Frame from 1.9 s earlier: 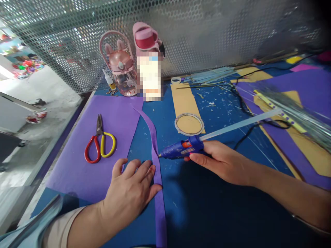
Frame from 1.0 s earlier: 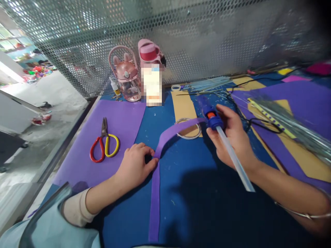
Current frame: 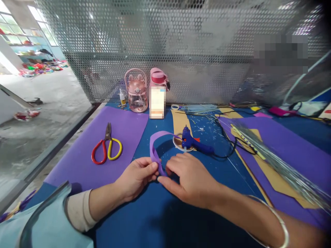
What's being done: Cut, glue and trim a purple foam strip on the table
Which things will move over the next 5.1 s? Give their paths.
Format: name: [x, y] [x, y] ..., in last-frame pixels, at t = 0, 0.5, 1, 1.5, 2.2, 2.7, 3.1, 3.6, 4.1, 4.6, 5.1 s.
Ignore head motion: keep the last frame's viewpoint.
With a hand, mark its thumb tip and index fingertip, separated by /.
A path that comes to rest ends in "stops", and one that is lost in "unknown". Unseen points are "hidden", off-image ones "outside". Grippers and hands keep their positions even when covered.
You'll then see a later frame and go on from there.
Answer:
purple foam strip: [155, 156] [160, 164] [159, 163] [157, 163] [155, 154] [148, 157] [168, 140] [154, 167] [151, 174] [150, 164] [163, 171]
left hand: [159, 163]/[158, 168] [164, 173]/[165, 178] [162, 170]/[163, 174] [159, 163]/[157, 170] [156, 164]/[142, 141] [185, 236]/[188, 239] [175, 199]/[167, 179] [157, 158]/[161, 163] [148, 147]/[150, 146] [144, 145]/[147, 145] [165, 170]/[160, 171]
right hand: [161, 176]/[172, 179] [165, 177]/[166, 189] [159, 176]/[166, 186] [165, 188]/[181, 198] [159, 175]/[175, 191] [158, 187]/[164, 197] [169, 158]/[187, 169] [161, 202]/[175, 213] [177, 231]/[187, 244] [162, 181]/[170, 193] [162, 176]/[170, 193]

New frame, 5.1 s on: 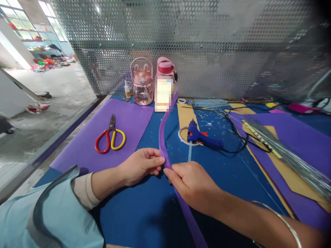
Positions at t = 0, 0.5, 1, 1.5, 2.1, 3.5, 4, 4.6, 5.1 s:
purple foam strip: [167, 163] [163, 158] [165, 160] [158, 158] [156, 168] [158, 169] stops
blue hot glue gun: [199, 136] [199, 136] [199, 136] [199, 136] [199, 136] [189, 135] [180, 147] [180, 144] [179, 146]
left hand: [170, 161]/[164, 162] [161, 150]/[164, 151] [166, 150]/[162, 156] [154, 138]/[151, 142] [150, 144]/[159, 134] [166, 172]/[157, 147] [166, 174]/[163, 149] [167, 175]/[158, 153] [167, 173]/[159, 152]
right hand: [166, 167]/[173, 185] [163, 170]/[171, 185] [163, 174]/[172, 186] [162, 176]/[171, 191] [159, 172]/[172, 185] [193, 138]/[191, 144] [183, 150]/[181, 154] [183, 148]/[176, 149] [180, 147]/[182, 153]

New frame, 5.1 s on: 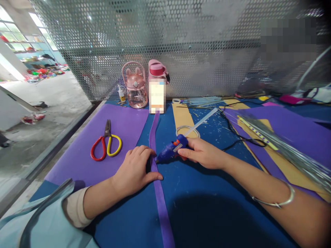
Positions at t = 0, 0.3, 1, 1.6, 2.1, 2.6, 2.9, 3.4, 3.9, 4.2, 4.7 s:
purple foam strip: [156, 174] [156, 174] [155, 164] [155, 161] [154, 161] [154, 163] [153, 161] [154, 168] [147, 149] [161, 158] [171, 160]
blue hot glue gun: [174, 148] [175, 145] [173, 143] [174, 143] [173, 143] [173, 145] [173, 144] [197, 126] [196, 123] [190, 128] [193, 132]
left hand: [165, 177]/[156, 156] [164, 180]/[153, 166] [159, 172]/[155, 169] [159, 173]/[158, 162] [160, 174]/[157, 167] [158, 169]/[153, 172] [157, 170]/[152, 174] [156, 161]/[151, 155] [145, 139]/[144, 144] [159, 149]/[157, 154] [169, 158]/[166, 159]
right hand: [176, 149]/[179, 155] [177, 145]/[181, 152] [176, 144]/[179, 153] [176, 144]/[177, 153] [176, 145]/[178, 153] [176, 146]/[179, 154] [176, 145]/[178, 153] [198, 131]/[191, 125] [200, 130]/[197, 116] [191, 132]/[192, 131] [170, 163]/[176, 169]

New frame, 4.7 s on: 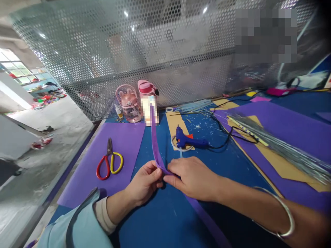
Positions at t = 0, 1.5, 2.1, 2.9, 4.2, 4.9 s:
purple foam strip: [167, 172] [161, 167] [162, 169] [141, 159] [155, 166] [156, 170]
blue hot glue gun: [186, 141] [186, 141] [186, 141] [182, 139] [218, 110] [180, 159]
left hand: [162, 171]/[162, 171] [156, 159]/[158, 162] [157, 158]/[159, 163] [145, 157]/[150, 159] [152, 170]/[153, 172] [155, 177]/[156, 169]
right hand: [165, 175]/[173, 179] [161, 179]/[175, 179] [168, 169]/[172, 179] [181, 153]/[183, 125] [209, 114]/[212, 121] [185, 163]/[179, 167]

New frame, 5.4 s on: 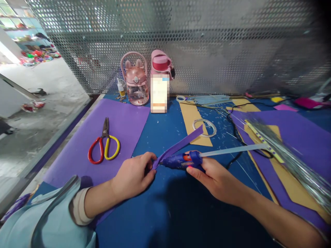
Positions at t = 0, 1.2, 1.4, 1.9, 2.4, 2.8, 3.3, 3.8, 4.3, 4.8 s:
purple foam strip: [156, 164] [161, 159] [161, 158] [162, 157] [162, 158] [159, 145] [166, 151] [162, 151] [161, 147] [161, 144]
blue hot glue gun: [184, 161] [191, 154] [191, 153] [193, 152] [223, 124] [217, 134] [228, 137] stops
left hand: [153, 170]/[156, 162] [155, 171]/[163, 161] [160, 169]/[163, 161] [158, 164]/[164, 157] [161, 162]/[161, 157] [166, 141]/[157, 144] [174, 157]/[168, 158] [170, 153]/[165, 158] [169, 152]/[163, 157] [168, 151]/[162, 154]
right hand: [189, 167]/[181, 162] [191, 158]/[185, 157] [192, 159]/[185, 153] [195, 157]/[187, 153] [223, 134]/[216, 125] [209, 136]/[207, 126] [166, 163]/[166, 171] [165, 167]/[173, 177] [170, 161]/[177, 177] [169, 157]/[173, 169]

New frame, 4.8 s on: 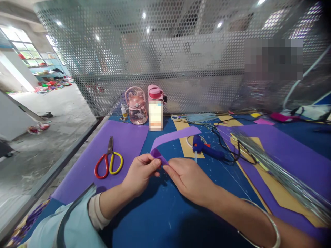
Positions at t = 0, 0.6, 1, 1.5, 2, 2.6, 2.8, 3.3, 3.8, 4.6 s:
purple foam strip: [158, 156] [157, 153] [156, 163] [150, 162] [152, 166] [152, 167] [153, 170] [155, 168] [155, 168] [161, 161]
blue hot glue gun: [203, 147] [203, 147] [203, 147] [202, 145] [208, 140] [216, 138] [195, 158] [181, 167] [183, 162] [184, 160]
left hand: [163, 160]/[160, 164] [160, 153]/[157, 158] [159, 157]/[157, 162] [146, 162]/[148, 162] [155, 168]/[155, 165] [151, 174]/[154, 155] [151, 175]/[155, 155] [153, 176]/[156, 154] [152, 173]/[155, 154] [153, 175]/[164, 162]
right hand: [165, 166]/[169, 177] [163, 171]/[170, 181] [180, 139]/[184, 131] [210, 150]/[206, 134] [207, 147]/[208, 133] [212, 144]/[204, 146] [194, 161]/[189, 161] [184, 171]/[177, 168] [184, 165]/[177, 162] [185, 165]/[177, 159]

